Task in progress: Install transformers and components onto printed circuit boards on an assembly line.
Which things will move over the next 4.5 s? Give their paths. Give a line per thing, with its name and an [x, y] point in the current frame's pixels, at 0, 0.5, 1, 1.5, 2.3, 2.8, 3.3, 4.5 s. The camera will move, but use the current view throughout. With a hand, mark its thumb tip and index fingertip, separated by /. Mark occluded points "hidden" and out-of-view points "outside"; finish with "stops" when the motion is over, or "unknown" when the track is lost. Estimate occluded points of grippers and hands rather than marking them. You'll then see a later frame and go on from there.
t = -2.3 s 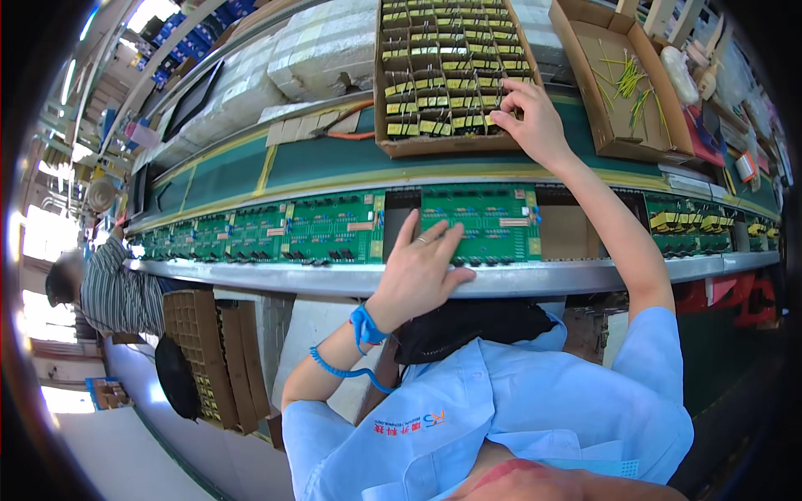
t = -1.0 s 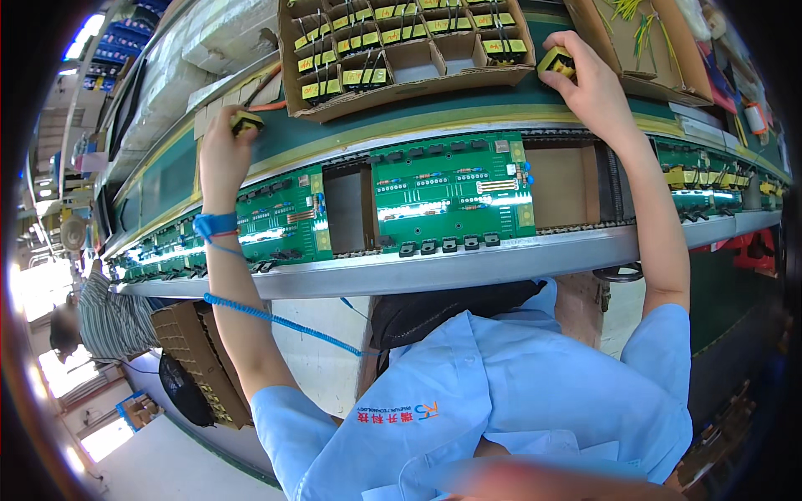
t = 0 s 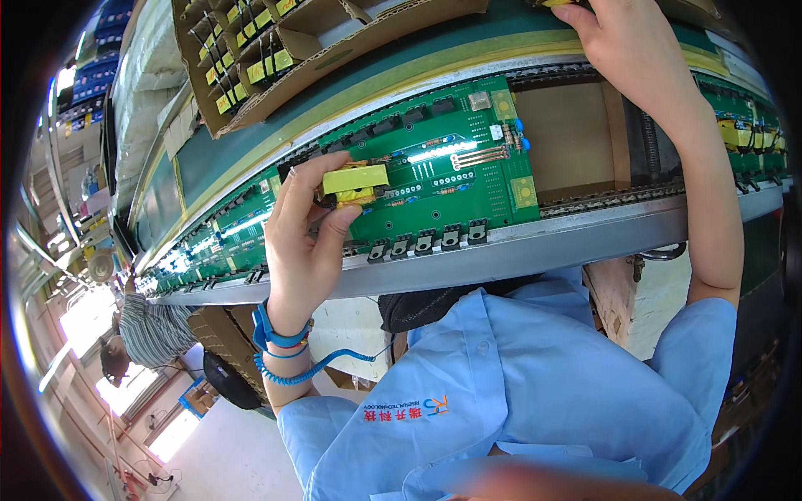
yellow transformer: [355, 184] [406, 172] [399, 167] [402, 171] [408, 179] [425, 168] [423, 169] [431, 168]
yellow transformer: [555, 3] [558, 7] [540, 104] [526, 108] [492, 146] [482, 146] [471, 154] [487, 154]
left hand: [351, 207]/[342, 159] [381, 198]/[390, 148] [404, 192]/[425, 134] [432, 199]/[409, 91] [422, 196]/[367, 107] [431, 184]/[402, 83] [430, 189]/[424, 88] [428, 202]/[419, 103]
right hand: [567, 7]/outside [568, 12]/outside [570, 128]/[531, 35] [550, 130]/[506, 80] [527, 162]/[476, 130] [523, 152]/[458, 124] [499, 160]/[477, 125] unknown

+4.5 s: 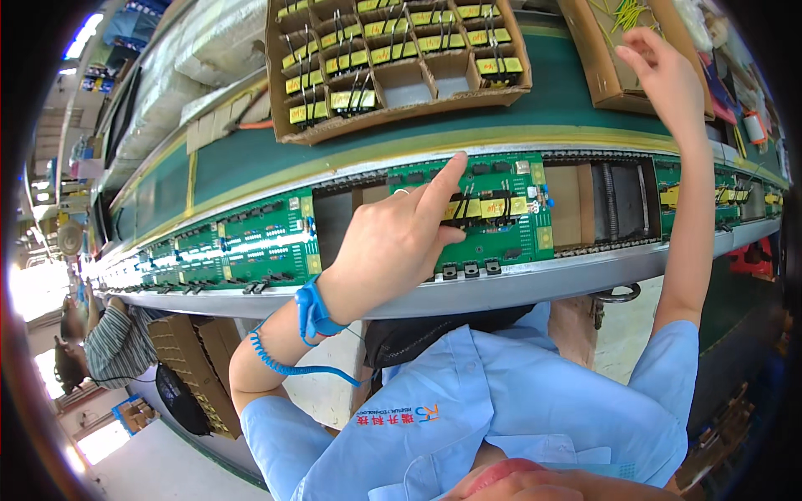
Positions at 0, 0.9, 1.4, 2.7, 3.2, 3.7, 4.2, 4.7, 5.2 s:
green circuit board: [476, 225] [476, 225] [476, 225] [476, 225] [466, 231] [467, 229] [505, 215] [634, 213] [638, 208]
green circuit board: [267, 238] [267, 238] [267, 238] [267, 238] [267, 238] [267, 238] [267, 238] [267, 238] [288, 240]
yellow transformer: [504, 207] [504, 207] [504, 207] [504, 207] [498, 206] [504, 204] [577, 169] stops
yellow transformer: hidden [390, 6] [337, 22] [378, 206] [420, 210] [426, 214] [463, 196] hidden hidden
yellow-green wire: hidden hidden [608, 99] [530, 148] [595, 122] stops
left hand: [449, 239]/[464, 161] outside [341, 32]/outside [376, 222]/[371, 179] [397, 228]/[422, 187] [401, 228]/[423, 195] [443, 224]/[465, 185] [587, 206]/[596, 171] [318, 221]/[282, 193]
right hand: [624, 63]/[633, 51] [616, 33]/[616, 36] [604, 117]/[599, 105] [543, 209]/[536, 173] [517, 229]/[491, 192] [525, 219]/[499, 189] [562, 229]/[557, 193] [587, 247]/[555, 218] [625, 233]/[582, 198]

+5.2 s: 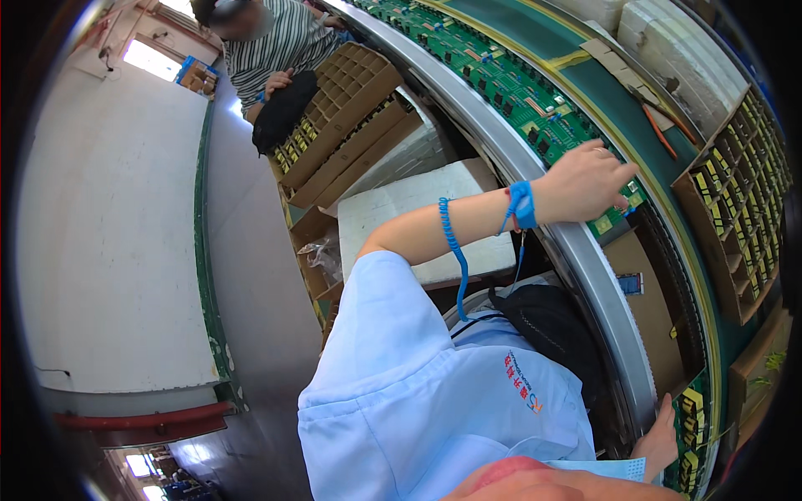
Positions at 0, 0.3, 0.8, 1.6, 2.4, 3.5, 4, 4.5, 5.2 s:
green circuit board: [689, 428] [689, 428] [689, 428] [688, 430] [690, 427] [684, 460] stops
green circuit board: [599, 190] [593, 188] [626, 230] [649, 255] [649, 255] [649, 255] [652, 272] [671, 330] [655, 323]
green circuit board: [681, 475] [681, 475] [681, 475] [668, 463] [667, 463] hidden hidden hidden hidden
yellow transformer: [753, 284] [753, 284] [753, 284] [753, 284] [753, 284] [753, 284] [756, 287] [759, 290] [741, 345]
left hand: [624, 213]/[633, 173] [604, 209]/[600, 158] [606, 258]/[636, 221] [693, 405]/[694, 362] [702, 401]/[698, 361] [669, 457]/[705, 422] [634, 284]/[655, 225] [638, 354]/[672, 304] [730, 225]/[737, 224]
right hand: [656, 437]/[673, 393] [658, 439]/[671, 400] [644, 443]/[660, 421] outside [670, 498]/[672, 496] [752, 384]/[764, 373] [761, 293]/[766, 299] [761, 288]/[765, 287] [742, 340]/[743, 345]

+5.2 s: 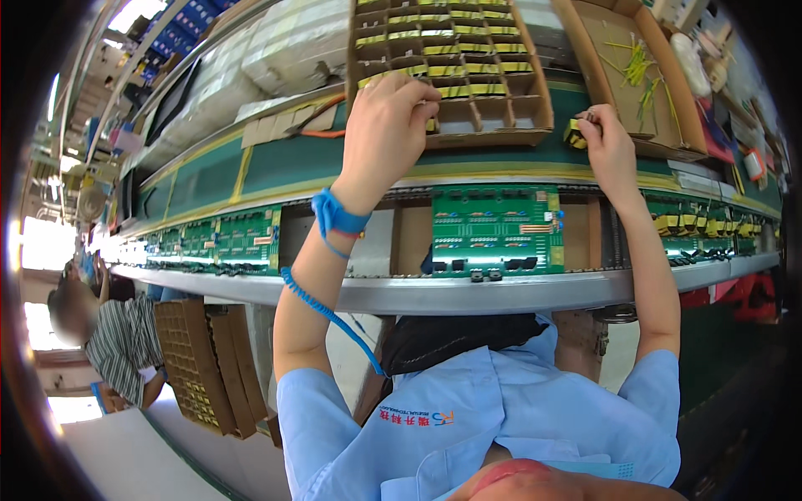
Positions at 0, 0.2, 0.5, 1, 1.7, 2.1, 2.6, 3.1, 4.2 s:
yellow transformer: [578, 133] [581, 136] [578, 133] [554, 195] [539, 204] [539, 206] [538, 208] [518, 223] [518, 225]
yellow transformer: [486, 90] [495, 91] [502, 79] [485, 106] [456, 154] [452, 207] [450, 214] stops
left hand: [430, 105]/[433, 94] [484, 79]/[472, 75] [489, 54]/[472, 59] [427, 63]/[423, 41] [439, 171]/[440, 125] [450, 226]/[449, 185] [451, 229]/[448, 193] stops
right hand: [582, 119]/[589, 119] [581, 127]/[586, 101] [580, 142]/[576, 114] [562, 205]/[555, 170] [549, 213]/[541, 186] [550, 217]/[541, 188] [556, 218]/[544, 189] [541, 233]/[523, 207] [531, 235]/[523, 215]

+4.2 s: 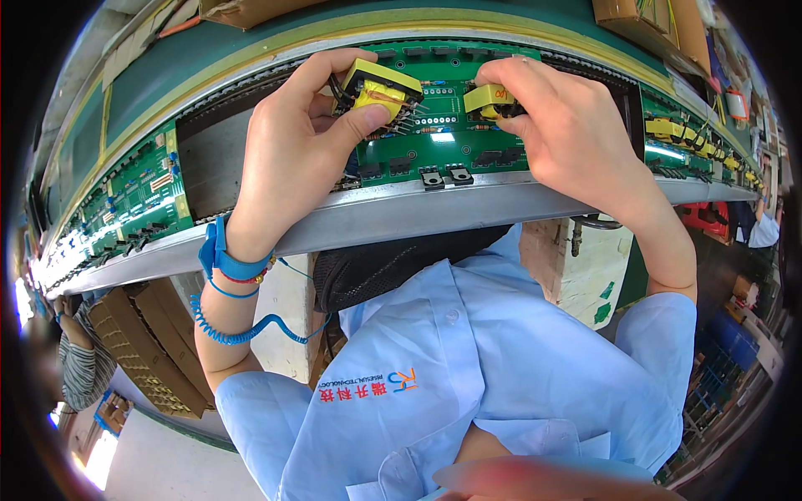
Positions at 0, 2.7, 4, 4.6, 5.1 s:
yellow transformer: [382, 94] [438, 100] stops
yellow transformer: hidden hidden hidden [324, 33] [335, 53]
yellow-green wire: hidden [689, 22] [551, 69] [547, 69] [597, 48]
left hand: [381, 112]/[370, 60] outside unknown

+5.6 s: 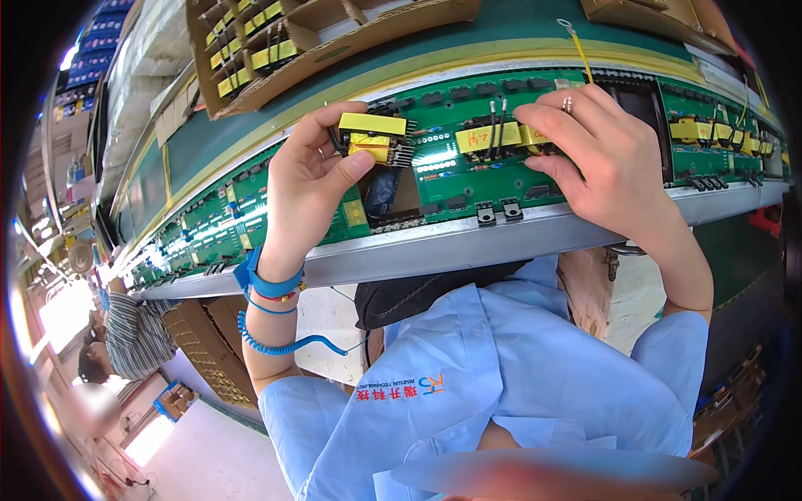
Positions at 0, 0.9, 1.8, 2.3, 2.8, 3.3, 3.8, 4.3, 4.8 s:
green circuit board: [495, 157] [500, 164] [584, 144] [722, 155] stops
green circuit board: [332, 207] [332, 207] [332, 207] [332, 207] [302, 185] [341, 164] [435, 142] [446, 150] [446, 150]
yellow transformer: [533, 134] [540, 134] [642, 165] [642, 165] hidden hidden hidden hidden hidden
yellow transformer: [373, 139] [450, 143] [542, 136] [549, 147] hidden hidden hidden hidden hidden
left hand: [371, 158]/[358, 107] [415, 171]/[426, 133] [511, 164]/[558, 79] [480, 169]/[496, 91] [300, 195]/[266, 174] [359, 196]/[309, 160] [441, 203]/[397, 138] outside outside
right hand: [540, 160]/[531, 119] [541, 159]/[531, 118] [522, 286]/[493, 259] [568, 221]/[542, 185] [645, 171]/[613, 138] [671, 175]/[665, 139] [694, 172]/[671, 140] outside outside

